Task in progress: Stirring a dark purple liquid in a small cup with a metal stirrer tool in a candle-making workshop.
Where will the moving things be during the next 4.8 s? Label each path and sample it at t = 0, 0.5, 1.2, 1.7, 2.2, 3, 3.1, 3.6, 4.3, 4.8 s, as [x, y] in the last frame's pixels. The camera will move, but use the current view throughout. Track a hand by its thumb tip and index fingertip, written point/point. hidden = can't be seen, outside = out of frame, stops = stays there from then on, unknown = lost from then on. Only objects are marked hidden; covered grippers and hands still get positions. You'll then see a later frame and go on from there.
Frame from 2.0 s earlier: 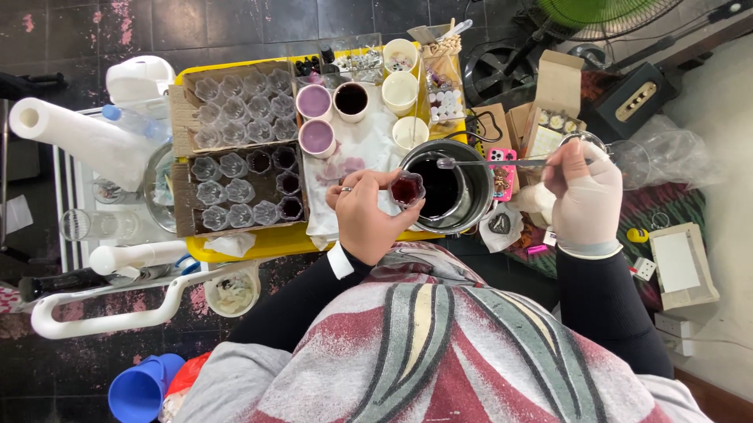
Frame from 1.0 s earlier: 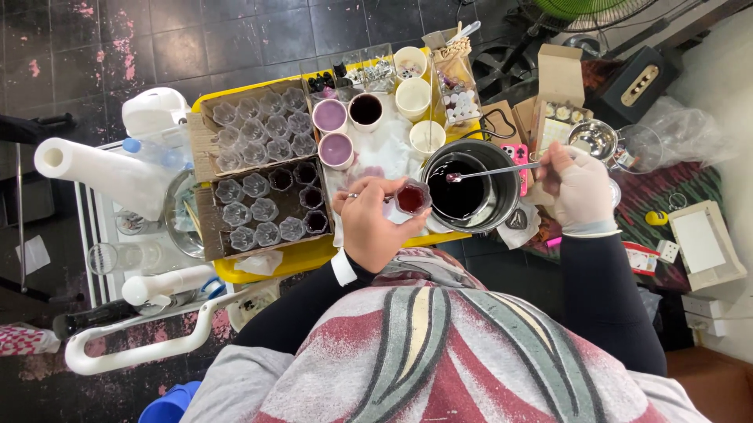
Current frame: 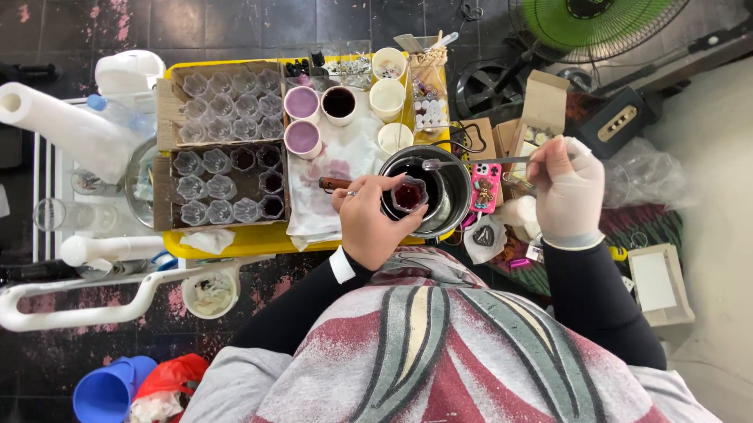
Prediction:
long metal stirring spoon: [488, 161] [440, 183] [439, 180] [452, 161] [434, 180] [454, 176] [459, 163] [440, 178] [453, 161] [463, 159]
small clear flower-shaped cup: [408, 195] [387, 203] [386, 202] [379, 204] [374, 211] [386, 208] [384, 208] [380, 212] [384, 206] [390, 204]
left hand: [422, 211]/[399, 182] [400, 216]/[374, 189] [400, 215]/[374, 192] [394, 218]/[367, 194] [390, 222]/[362, 199] [401, 220]/[373, 197] [399, 221]/[370, 196] [396, 224]/[367, 200] [398, 218]/[371, 195] [406, 216]/[377, 190]
right hand: [560, 142]/[540, 158] [461, 160]/[457, 176] [487, 153]/[477, 171] [491, 143]/[485, 155] [468, 144]/[461, 166] [509, 154]/[501, 174] [515, 138]/[502, 158] [457, 151]/[457, 170] [504, 117]/[493, 146] [522, 129]/[510, 148]

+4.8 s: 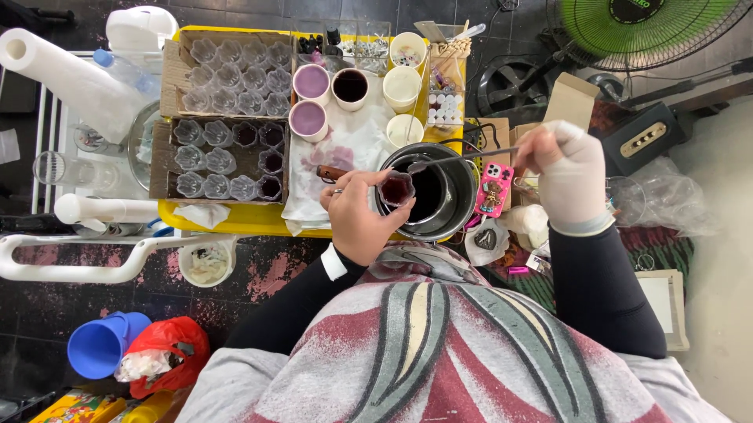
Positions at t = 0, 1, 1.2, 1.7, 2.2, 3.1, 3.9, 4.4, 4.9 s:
long metal stirring spoon: [476, 155] [475, 158] [461, 169] [467, 157] [449, 173] [474, 151] [463, 162] [463, 168] [450, 173]
right hand: [542, 132]/[526, 150] [536, 119]/[521, 148] [507, 154]/[498, 168] [507, 139]/[499, 155] [485, 136]/[477, 159] [523, 131]/[512, 148] [524, 122]/[510, 148] [522, 156]/[511, 172] [471, 144]/[467, 164]

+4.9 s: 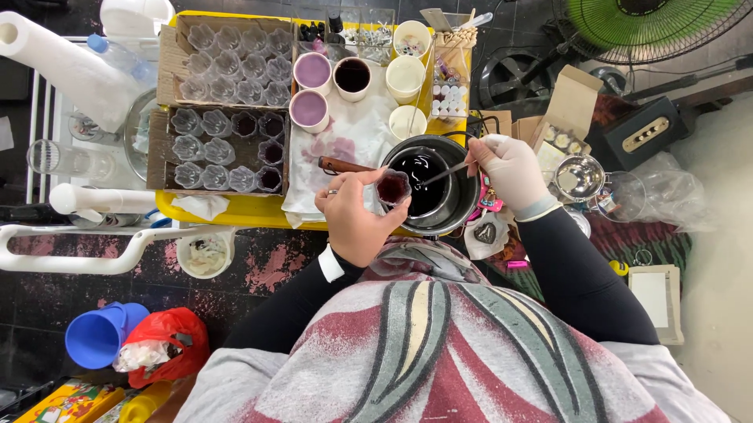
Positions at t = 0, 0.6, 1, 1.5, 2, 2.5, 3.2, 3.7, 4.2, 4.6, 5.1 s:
long metal stirring spoon: [451, 172] [471, 159] [478, 155] [448, 174] [476, 155] [472, 157] [457, 163] [457, 175] [457, 155] [454, 168] [458, 169]
right hand: [472, 141]/[468, 162] [535, 125]/[518, 150] [540, 134]/[524, 155] [469, 147]/[464, 167] [535, 119]/[520, 146] [531, 137]/[518, 158] [503, 128]/[493, 150] [498, 168]/[493, 179] [496, 137]/[487, 152] [496, 133]/[486, 155] [512, 158]/[500, 170]

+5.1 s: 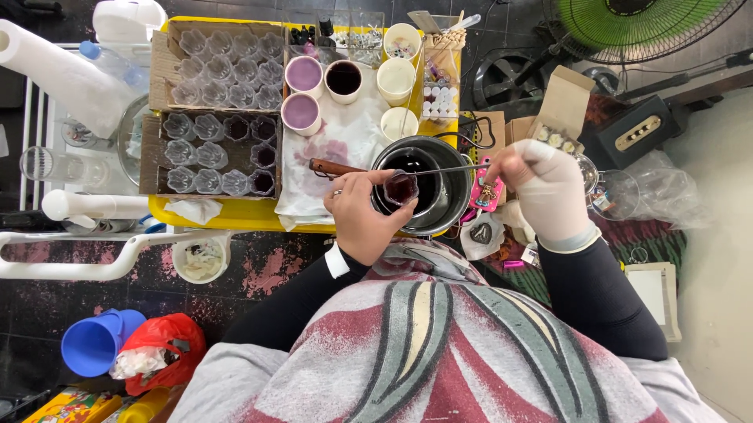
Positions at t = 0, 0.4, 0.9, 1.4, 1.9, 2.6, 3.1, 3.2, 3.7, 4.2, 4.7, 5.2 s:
long metal stirring spoon: [454, 169] [478, 149] [446, 173] [468, 161] [483, 152] [449, 161] [440, 180] [447, 172] [462, 164] [480, 170] [493, 163] [485, 170]
small clear flower-shaped cup: [400, 189] [398, 188] [394, 189] [402, 192] [400, 186] [388, 181] [388, 184] [388, 185] [389, 184] [390, 186] [301, 171] [271, 151]
left hand: [412, 204]/[388, 176] [409, 203]/[385, 175] [406, 204]/[382, 179] [412, 207]/[391, 181] [410, 204]/[390, 174] [399, 206]/[388, 168] [399, 204]/[382, 174] [399, 206]/[380, 176] [403, 206]/[384, 175] [403, 205]/[383, 175] [307, 183]/[285, 153] [270, 156]/[255, 134]
right hand: [507, 159]/[495, 171] [546, 130]/[530, 147] [477, 140]/[469, 162] [535, 129]/[518, 154] [554, 133]/[535, 152] [485, 154]/[477, 164] [478, 146]/[470, 167] [491, 139]/[482, 161] [527, 135]/[510, 158] [550, 170]/[531, 180] [562, 156]/[541, 173] [547, 165]/[524, 184]

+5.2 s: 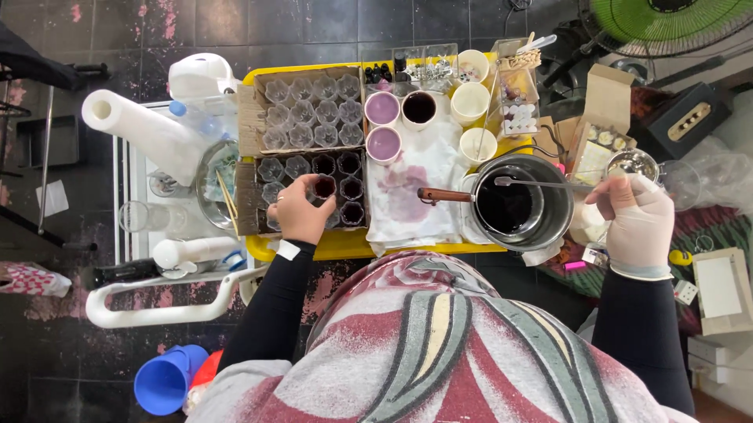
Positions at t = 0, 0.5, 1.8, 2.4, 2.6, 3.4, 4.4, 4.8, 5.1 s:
long metal stirring spoon: [553, 184] [552, 194] [543, 195] [545, 190] [545, 192] [578, 190] [577, 202] [556, 204] [553, 199]
small clear flower-shaped cup: [321, 228] [321, 228] [321, 228] [321, 210] [325, 209] [423, 220] [545, 226] [548, 220] [541, 211]
left hand: [334, 197]/[318, 180] [334, 202]/[315, 184] [334, 200]/[313, 181] [339, 224]/[313, 214] [338, 227]/[316, 214] [412, 241]/[402, 201] [513, 245]/[504, 202] [508, 234]/[502, 197] [503, 225]/[499, 189]
right hand: [623, 174]/[597, 194] [622, 189]/[595, 207] [605, 191]/[581, 206] [609, 192]/[581, 210] [606, 193]/[578, 214] [611, 199]/[602, 204] [617, 204]/[606, 210] [593, 186]/[578, 200] [619, 177]/[597, 193]

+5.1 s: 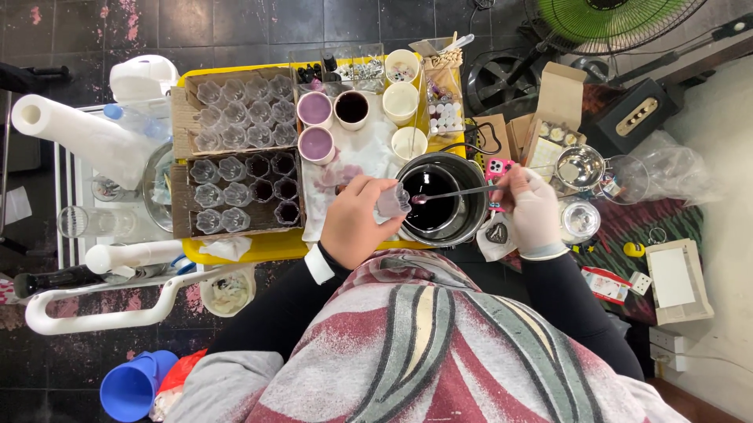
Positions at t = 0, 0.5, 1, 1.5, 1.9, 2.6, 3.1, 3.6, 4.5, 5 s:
long metal stirring spoon: [462, 192] [474, 199] [470, 186] [489, 179] [483, 184] [476, 181] [486, 180] [464, 190] [502, 181] [464, 196]
small clear flower-shaped cup: [393, 202] [418, 197] [412, 197] [413, 197] [418, 196] [405, 197] [417, 194] [408, 195] [419, 194] [413, 195]
left hand: [400, 218]/[393, 183] [424, 214]/[414, 182] [417, 212]/[406, 181] [416, 213]/[409, 181] [424, 212]/[411, 180] [409, 213]/[400, 182] [422, 212]/[409, 181] [413, 212]/[402, 182] [423, 213]/[411, 182] [415, 212]/[405, 178]
right hand: [519, 169]/[502, 185] [523, 210]/[511, 210] [506, 174]/[498, 189] [554, 159]/[534, 176] [546, 181]/[525, 193] [539, 154]/[518, 174] [554, 183]/[531, 186] [495, 165]/[486, 183] [565, 177]/[544, 189] [507, 167]/[494, 187]

